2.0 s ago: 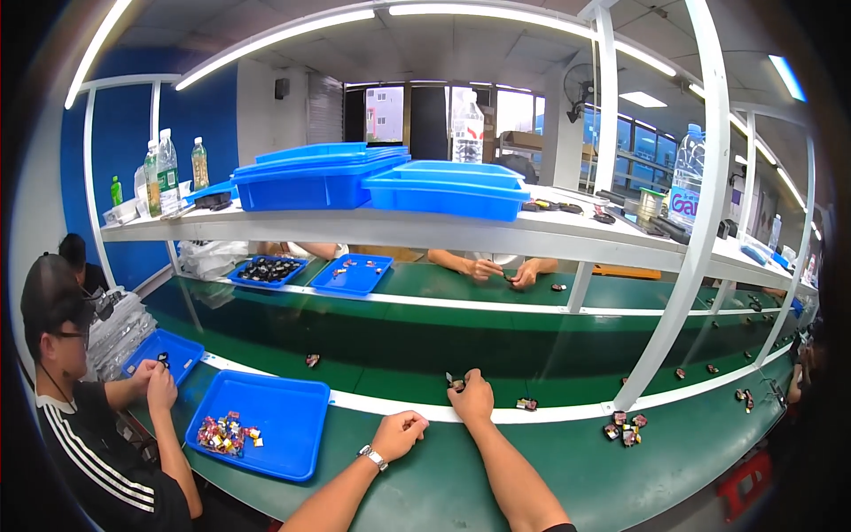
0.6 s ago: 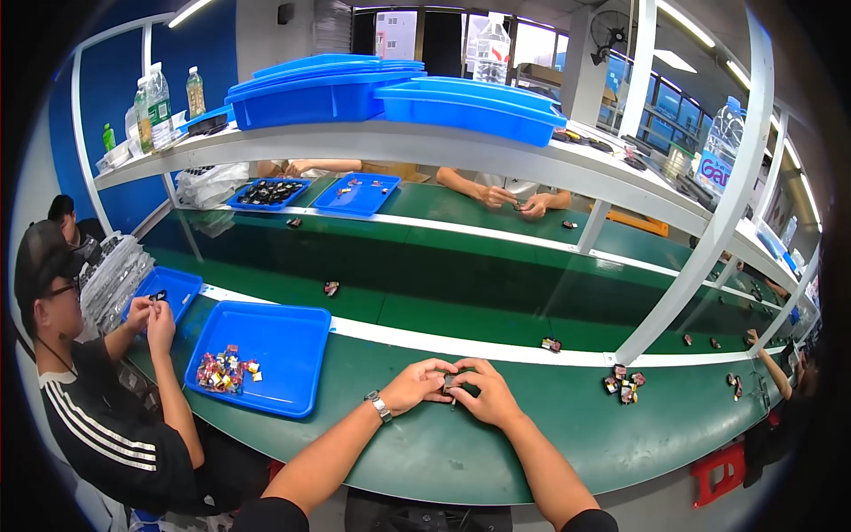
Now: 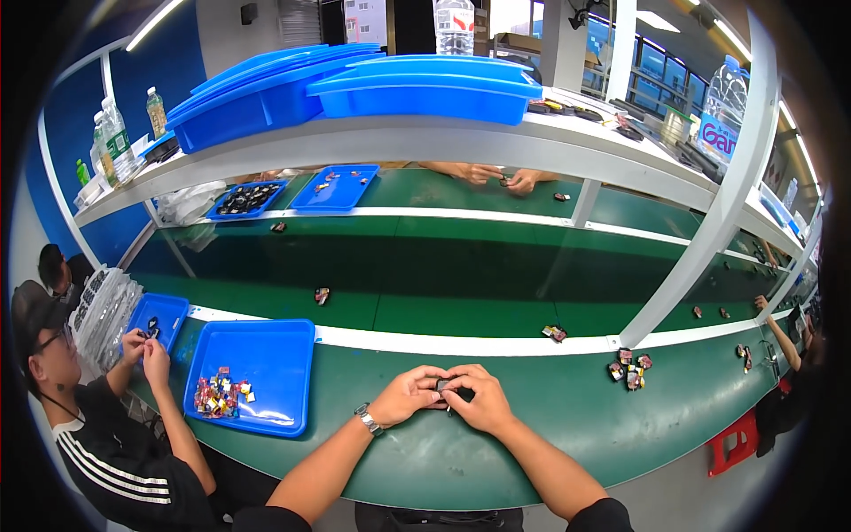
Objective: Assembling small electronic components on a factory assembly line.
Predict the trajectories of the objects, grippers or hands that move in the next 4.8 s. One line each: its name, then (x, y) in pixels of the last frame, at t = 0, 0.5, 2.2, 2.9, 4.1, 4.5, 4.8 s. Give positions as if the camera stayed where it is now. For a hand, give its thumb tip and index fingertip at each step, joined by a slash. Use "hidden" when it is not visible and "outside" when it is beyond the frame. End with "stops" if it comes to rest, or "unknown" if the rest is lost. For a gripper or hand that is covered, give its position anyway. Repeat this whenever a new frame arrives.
left hand: (438, 397)/(447, 377) (440, 394)/(449, 375) (436, 378)/(445, 368) (438, 376)/(449, 366) stops
right hand: (447, 394)/(447, 389) (449, 397)/(447, 389) (448, 389)/(442, 379) (452, 387)/(449, 377) (453, 380)/(454, 367) (453, 382)/(453, 372) (455, 382)/(452, 375)

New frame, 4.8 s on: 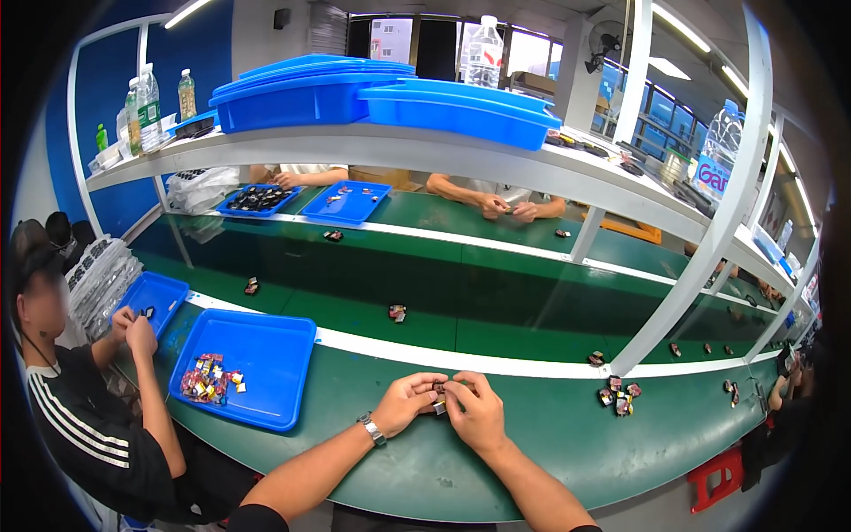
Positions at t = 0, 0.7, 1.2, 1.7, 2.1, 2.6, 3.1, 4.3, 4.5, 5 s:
small black electronic module with red circuit board: (440, 395) (451, 388) (453, 391) (486, 313) (536, 336) stops
small black electronic module with red circuit board: (398, 314) (398, 314) (398, 314) (398, 314) (441, 318) (476, 412) (457, 389) (448, 395) stops
left hand: (435, 395)/(445, 380) (433, 394)/(441, 382) (433, 391)/(441, 377) (412, 371)/(418, 366) (407, 364)/(410, 360) (418, 384)/(431, 386) (428, 392)/(436, 375) (432, 400)/(443, 384) (432, 398)/(443, 383) (428, 392)/(439, 381)
right hand: (450, 393)/(449, 386) (442, 396)/(444, 391) (444, 388)/(445, 380) (486, 315)/(495, 311) (425, 325)/(443, 307) (438, 409)/(438, 391) (448, 399)/(448, 392) (442, 405)/(443, 400) (443, 402)/(442, 396) (439, 403)/(436, 393)

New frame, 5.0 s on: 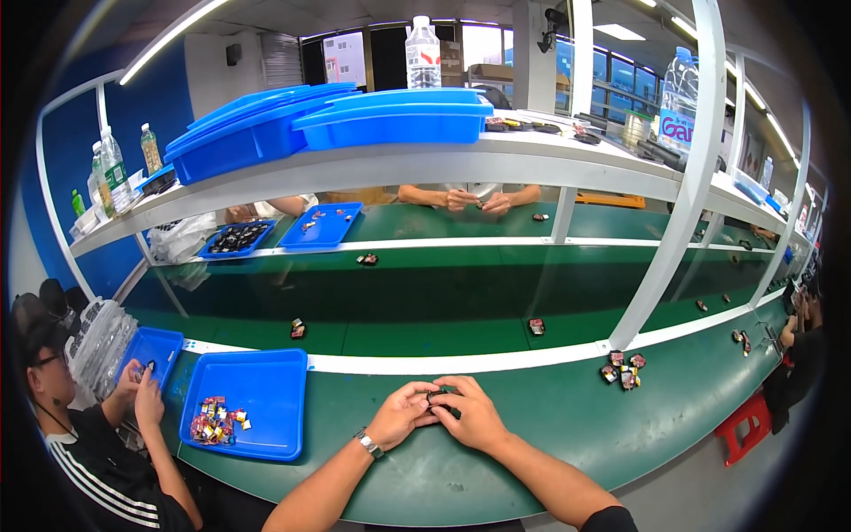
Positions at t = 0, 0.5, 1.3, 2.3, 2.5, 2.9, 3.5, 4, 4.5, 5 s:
small black electronic module with red circuit board: (435, 399) (433, 399) (433, 398) (435, 397) (435, 397) (460, 326) (491, 325) stops
small black electronic module with yellow-edged battery: (298, 329) (298, 329) (298, 329) (298, 329) (298, 329) (298, 329) (315, 334) (380, 424) (429, 406) (429, 399)
left hand: (427, 401)/(436, 389) (424, 399)/(431, 388) (425, 398)/(434, 386) (427, 397)/(434, 386) (423, 391)/(429, 377) (409, 383)/(414, 379) (388, 371)/(387, 370) (426, 391)/(444, 397) (426, 398)/(437, 388) (425, 399)/(434, 387)
right hand: (439, 409)/(434, 400) (435, 412)/(430, 401) (440, 404)/(436, 397) (435, 406)/(436, 393) (433, 400)/(434, 383) (452, 333)/(463, 316) (355, 339)/(367, 320) (443, 415)/(435, 385) (439, 403)/(437, 393) (442, 409)/(439, 401)

